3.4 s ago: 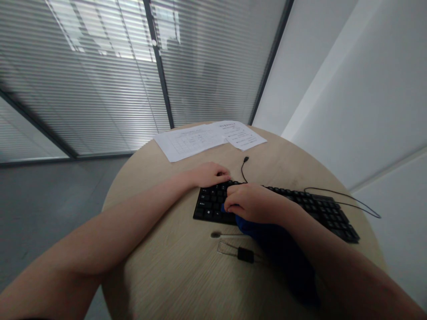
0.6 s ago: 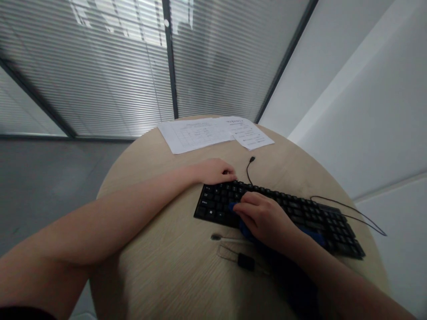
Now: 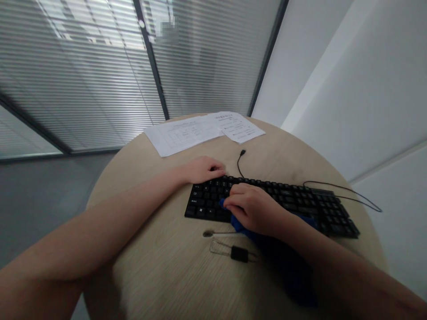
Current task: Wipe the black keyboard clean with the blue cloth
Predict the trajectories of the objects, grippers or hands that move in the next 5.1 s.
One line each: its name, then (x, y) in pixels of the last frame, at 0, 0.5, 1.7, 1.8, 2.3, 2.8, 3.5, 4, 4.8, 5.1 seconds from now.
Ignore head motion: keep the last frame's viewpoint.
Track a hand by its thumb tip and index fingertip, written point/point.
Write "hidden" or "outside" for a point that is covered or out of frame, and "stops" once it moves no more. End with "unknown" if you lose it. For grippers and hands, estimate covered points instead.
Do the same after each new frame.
right hand: (228, 206)/(227, 212) (228, 205)/(226, 209) (236, 206)/(236, 212) (236, 208)/(237, 214) (236, 208)/(236, 213) (236, 209)/(237, 215) (236, 208)/(237, 214) (236, 207)/(237, 213) (234, 207)/(233, 210) (235, 207)/(234, 210)

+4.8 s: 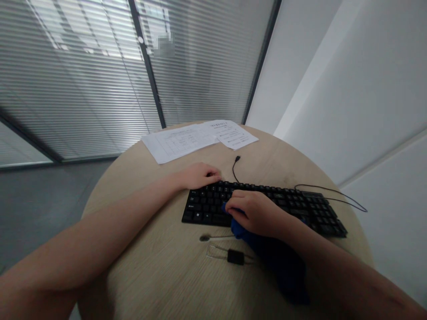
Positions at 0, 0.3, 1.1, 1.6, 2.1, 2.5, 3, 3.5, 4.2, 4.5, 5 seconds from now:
right hand: (230, 211)/(229, 214) (231, 212)/(230, 215) (234, 205)/(233, 210) (240, 211)/(238, 216) (238, 211)/(238, 217) (237, 210)/(238, 216) stops

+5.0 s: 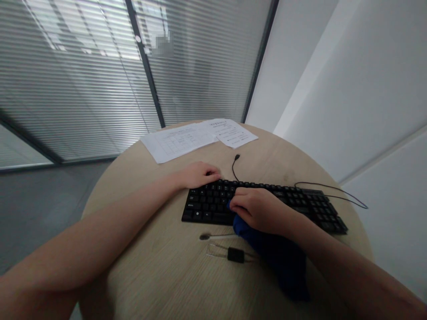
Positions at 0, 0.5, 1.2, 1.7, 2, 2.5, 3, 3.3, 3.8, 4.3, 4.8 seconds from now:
right hand: (234, 209)/(235, 213) (233, 208)/(235, 213) (236, 208)/(238, 214) (236, 208)/(238, 214) (237, 209)/(238, 216) (237, 209)/(238, 215) (238, 209)/(239, 215) (244, 200)/(243, 205) (246, 210)/(245, 216) (244, 211)/(243, 216) (243, 209)/(242, 215)

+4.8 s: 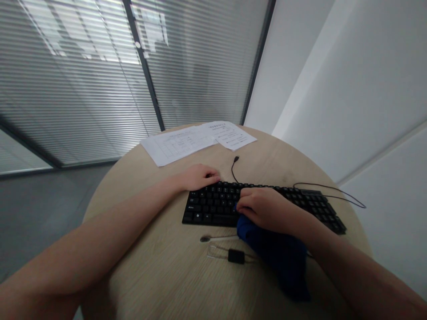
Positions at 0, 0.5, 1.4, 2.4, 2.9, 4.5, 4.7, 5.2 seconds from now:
blue cloth: (279, 254) (278, 253) (279, 254) (279, 255) (279, 254) (280, 251) (280, 237) (337, 244)
right hand: (243, 210)/(242, 216) (243, 211)/(242, 216) (241, 211)/(241, 215) (240, 210)/(241, 214) (241, 211)/(241, 214) (246, 205)/(245, 211) (257, 189)/(251, 192) (332, 164)/(321, 164)

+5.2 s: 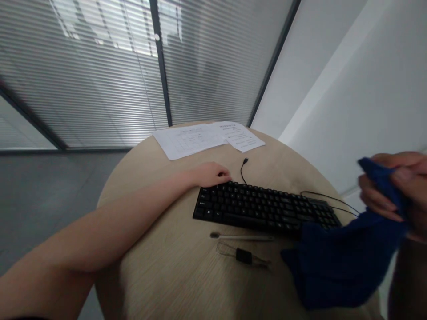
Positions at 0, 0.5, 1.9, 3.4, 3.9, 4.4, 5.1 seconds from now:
blue cloth: (350, 252) (309, 277) stops
right hand: (352, 175)/(339, 174) (264, 213)/(257, 212) (264, 218)/(258, 220) stops

